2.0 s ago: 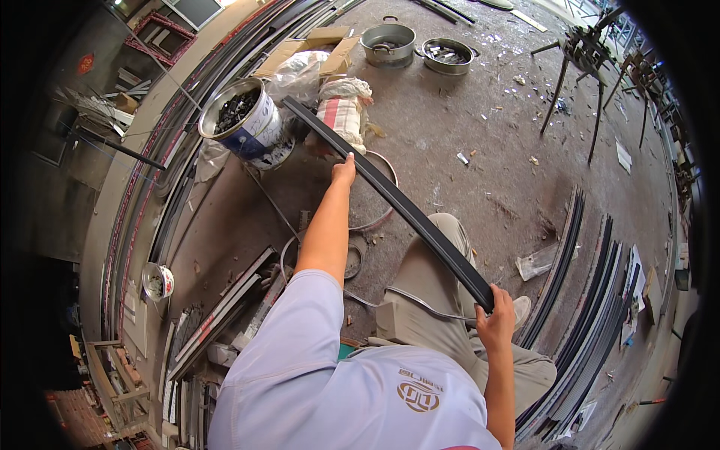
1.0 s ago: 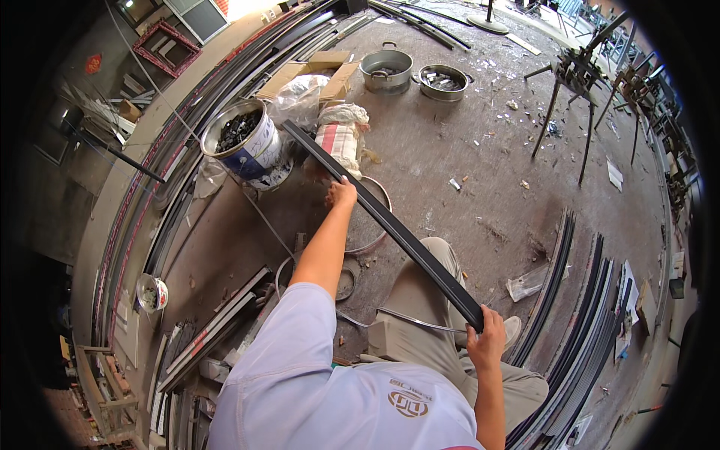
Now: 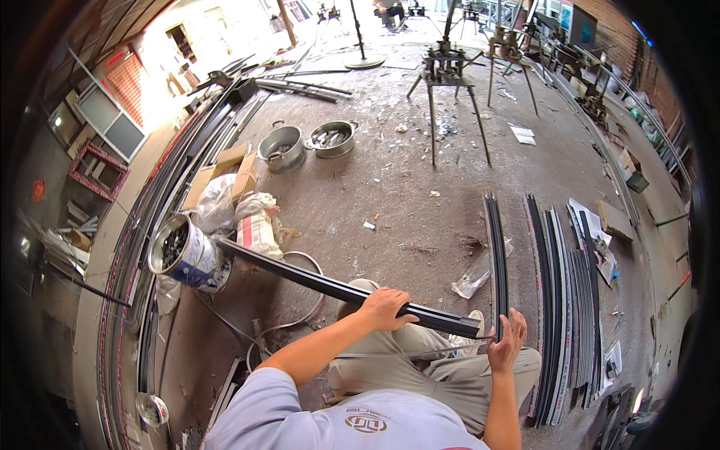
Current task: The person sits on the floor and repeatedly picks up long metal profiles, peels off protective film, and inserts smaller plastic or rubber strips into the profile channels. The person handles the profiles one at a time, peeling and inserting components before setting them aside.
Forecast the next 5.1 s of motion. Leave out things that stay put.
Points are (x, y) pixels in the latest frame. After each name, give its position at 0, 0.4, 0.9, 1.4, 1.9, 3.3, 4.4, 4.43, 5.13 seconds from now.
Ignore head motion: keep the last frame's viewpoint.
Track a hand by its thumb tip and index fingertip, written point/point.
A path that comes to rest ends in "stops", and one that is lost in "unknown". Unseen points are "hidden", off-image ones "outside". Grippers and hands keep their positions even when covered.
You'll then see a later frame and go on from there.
long black metal profile: (343, 291) (351, 292) (356, 301) (357, 303) (366, 307) (357, 295) (324, 286) (327, 285) (372, 299)
long grey sealing strip: (416, 354) (443, 348) (405, 350) stops
teal-handled scissors: hidden hidden hidden hidden hidden (516, 384) (487, 394) (486, 396) (457, 391)
left hand: (415, 320)/(406, 303) (409, 316)/(399, 300) (400, 328)/(394, 308) (400, 327)/(390, 309) (391, 325)/(388, 309) (414, 310)/(398, 292) (423, 324)/(415, 307) (423, 325)/(415, 308) (417, 319)/(409, 301)
right hand: (497, 330)/(504, 318) (532, 330)/(546, 322) (501, 402)/(502, 404) (463, 418)/(471, 410) (454, 447)/(471, 440) (522, 379)/(514, 381) (501, 369)/(490, 364) (498, 370)/(487, 366) (464, 367)/(457, 375)

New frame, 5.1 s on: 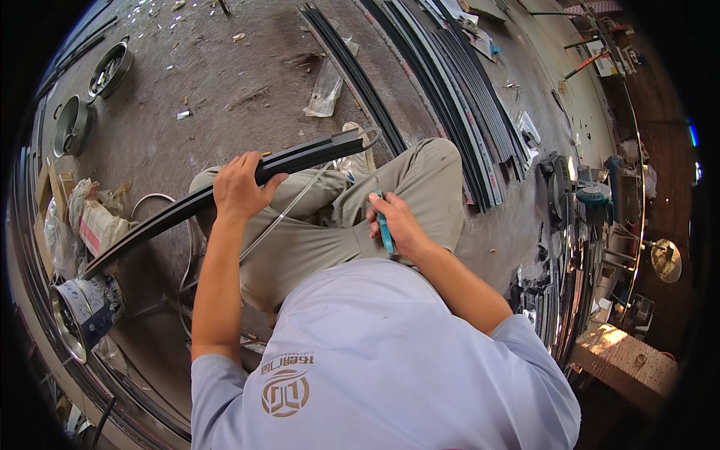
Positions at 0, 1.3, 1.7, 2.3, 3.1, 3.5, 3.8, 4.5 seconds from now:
long black metal profile: (219, 191) (217, 192) (217, 193) (218, 194) (215, 196) (216, 187) (244, 190) (425, 79)
long grey sealing strip: (287, 210) (287, 210) (287, 210) (287, 210) (287, 210) (287, 210) (287, 210) (296, 178)
teal-handled scissors: (384, 225) (380, 214) (378, 210) (379, 196) (455, 253) (446, 253) (438, 253) (421, 252)
left hand: (283, 175)/(261, 161) (282, 175)/(259, 160) (283, 174)/(258, 164) (285, 180)/(262, 165) (284, 192)/(263, 168) (282, 184)/(279, 155) (318, 193)/(312, 157) (272, 218)/(259, 210)
right hand: (373, 195)/(371, 206) (367, 182)/(370, 196) (364, 178)/(368, 193) (362, 164)/(359, 171) (453, 236)/(454, 241) (427, 149)/(441, 127) (341, 188)/(339, 164) (473, 163)/(489, 158)

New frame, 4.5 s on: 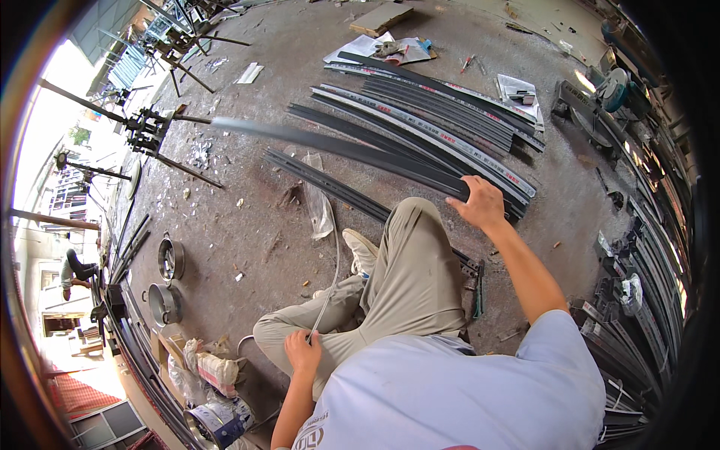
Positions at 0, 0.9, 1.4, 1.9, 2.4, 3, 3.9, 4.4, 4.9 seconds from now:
long black metal profile: (366, 155) (398, 167) stops
long black metal profile with printed film: (354, 198) (354, 198) (376, 191) (407, 155) (405, 157) (410, 147) (395, 144) stops
narrow dark grey metal profile: hidden hidden hidden hidden hidden hidden (431, 110) (425, 102) (390, 94)
narrow grey metal profile: hidden hidden hidden hidden hidden hidden hidden (406, 104) (365, 117)
long grey sealing strip: (330, 295) (301, 298) (302, 295) (300, 290) (299, 292) (300, 290) (298, 291) (292, 295) (292, 300)
left hand: (317, 335)/(306, 333) (286, 350)/(283, 349) (285, 350)/(282, 351) (281, 350)/(277, 351) (278, 349)/(275, 350) (279, 349)/(275, 350) (282, 347)/(280, 350) (281, 341)/(279, 343) (285, 343)/(284, 345)
right hand: (450, 201)/(465, 180) (430, 236)/(433, 228) (440, 227)/(447, 213) (463, 199)/(472, 181) (460, 183)/(477, 168) (466, 172)/(483, 164) (479, 143)/(485, 137) (483, 127)/(491, 116) (430, 68)/(424, 52)

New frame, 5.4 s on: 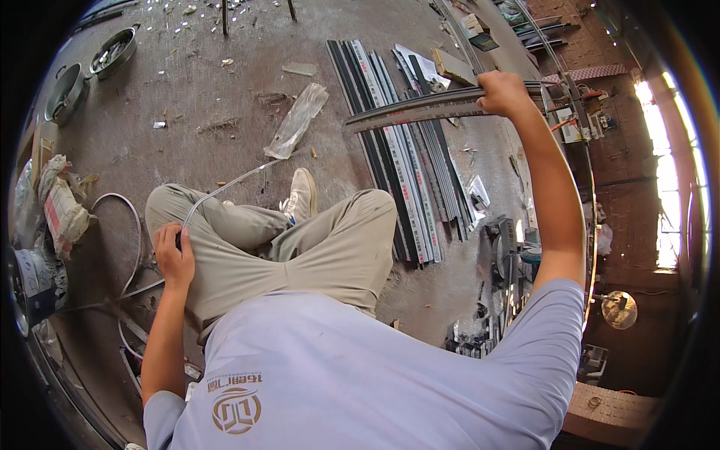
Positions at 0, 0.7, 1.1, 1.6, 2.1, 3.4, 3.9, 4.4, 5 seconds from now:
narrow dark grey metal profile: (444, 101) (422, 112) (392, 102) (353, 160) (373, 171) (160, 216) (187, 215) (182, 217) (165, 216)
narrow grey metal profile: (441, 111) (382, 118) (373, 103) (364, 154) (308, 151) stops
long grey sealing strip: (212, 195) (208, 196) (214, 192) (216, 192) (224, 189) (148, 270) (148, 276) (219, 201) (292, 165)
left hand: (184, 230)/(181, 230) (184, 233)/(180, 233) (186, 234)/(182, 234) (185, 230)/(181, 231) (193, 224)/(188, 224) (166, 209)/(189, 220) (161, 226)/(184, 219) (171, 226)/(193, 225) (145, 227)/(166, 220)
right hand: (483, 101)/(485, 88) (457, 105)/(457, 97) (446, 144)/(453, 130) (377, 205)/(383, 208) (397, 200)/(407, 189) (243, 231)/(210, 203) (219, 199)/(219, 212) (267, 137)/(252, 128) (458, 86)/(441, 71)

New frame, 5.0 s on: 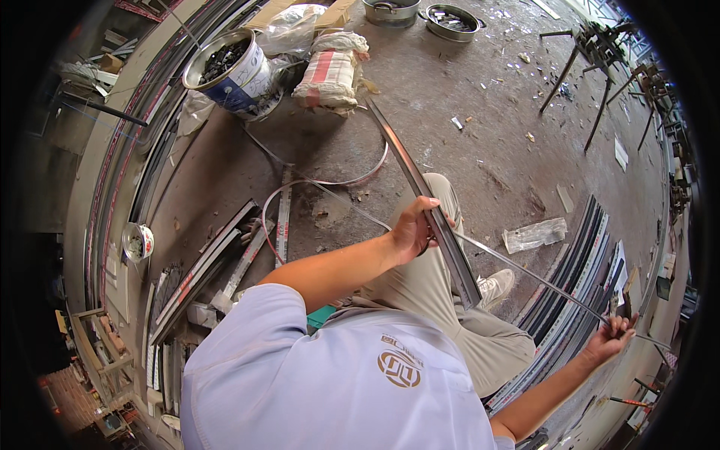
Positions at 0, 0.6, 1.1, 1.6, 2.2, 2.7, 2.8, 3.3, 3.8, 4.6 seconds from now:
narrow dark grey metal profile: (425, 197) (416, 193) (395, 217) (405, 218) (415, 215) (419, 224) (418, 223) (435, 227) (436, 228) (424, 222)
long grey sealing strip: (518, 268) (541, 291) hidden hidden (501, 280) (483, 250) (484, 251) (484, 248) (485, 249) (473, 245)
left hand: (434, 201)/(446, 215) (441, 215)/(452, 212) (414, 224)/(423, 227) (409, 214)/(419, 223) (414, 208)/(423, 217) (411, 206)/(418, 220) (411, 206)/(420, 219) (413, 209)/(421, 218) (413, 209)/(423, 219) (418, 219)/(426, 224)
right hand: (634, 330)/(636, 311) (647, 321)/(646, 308) unknown

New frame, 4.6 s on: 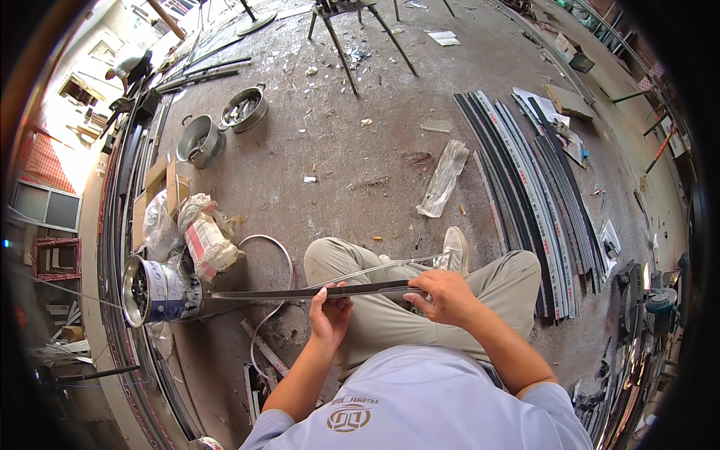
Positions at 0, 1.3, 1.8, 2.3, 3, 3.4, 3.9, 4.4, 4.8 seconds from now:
narrow dark grey metal profile: (321, 292) (338, 338) (331, 327) (328, 326) (344, 305) (338, 305) (332, 310) (340, 305) (328, 317)
long grey sealing strip: (366, 271) (331, 281) (322, 284) (334, 282) (322, 293) (296, 313) (324, 295) (323, 295) (310, 295)
left hand: (322, 291)/(333, 287) (385, 317)/(388, 317) (408, 295)/(410, 285) (348, 322)/(341, 321) (344, 321)/(338, 312) (373, 299)/(373, 295) (338, 317)/(330, 318) (338, 316)/(324, 319) (346, 315)/(333, 318)
right hand: (410, 296)/(415, 290) (421, 287)/(423, 284) (414, 286)/(408, 277) (418, 277)/(409, 270) (439, 251)/(437, 241) (452, 248)/(448, 237) (452, 244)/(446, 233) (482, 216)/(476, 205) (509, 217)/(506, 188)

